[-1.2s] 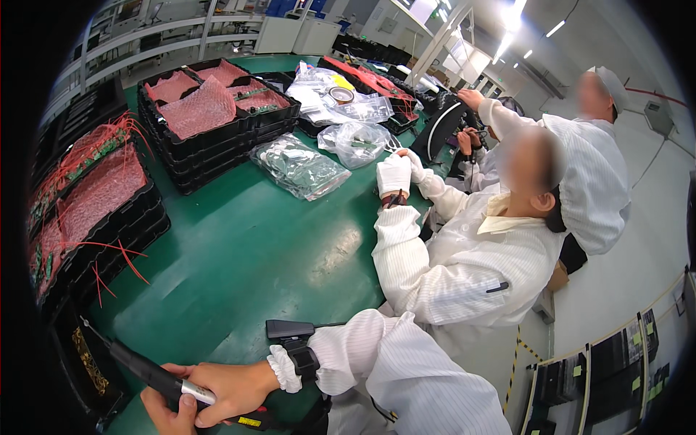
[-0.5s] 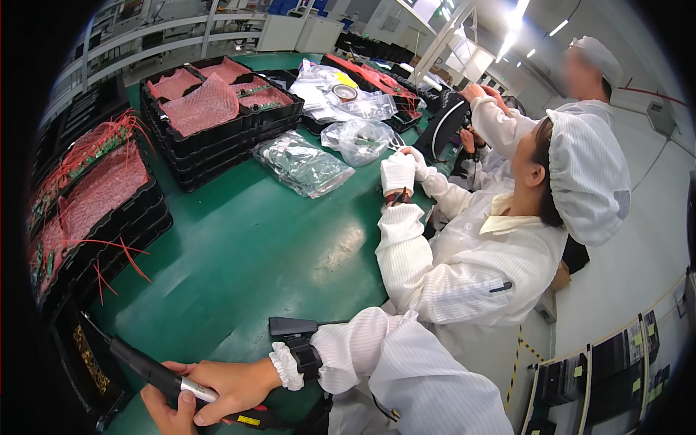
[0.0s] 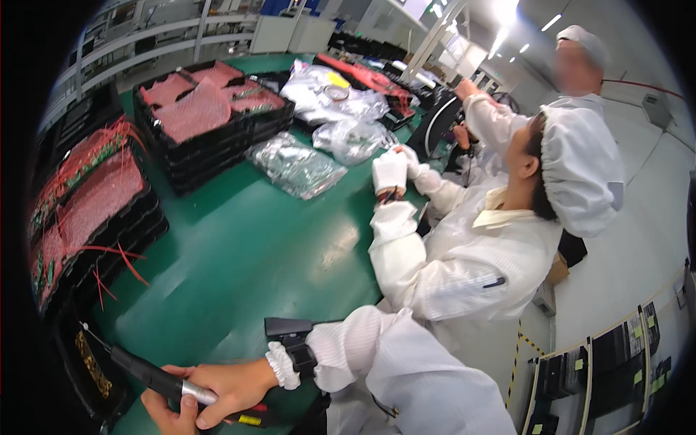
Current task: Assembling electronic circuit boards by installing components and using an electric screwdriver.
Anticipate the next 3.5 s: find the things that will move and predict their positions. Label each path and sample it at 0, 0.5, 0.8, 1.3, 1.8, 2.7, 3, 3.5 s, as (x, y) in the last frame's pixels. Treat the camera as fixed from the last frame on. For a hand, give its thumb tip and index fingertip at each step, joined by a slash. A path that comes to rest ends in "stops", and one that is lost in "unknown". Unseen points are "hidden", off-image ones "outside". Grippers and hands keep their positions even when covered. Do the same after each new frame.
left hand: (180, 391)/(167, 373) (187, 383)/(181, 370) stops
right hand: (207, 424)/(180, 404) (201, 414)/(187, 403) (199, 415)/(188, 403) (201, 417)/(187, 404) (203, 419)/(195, 408) stops

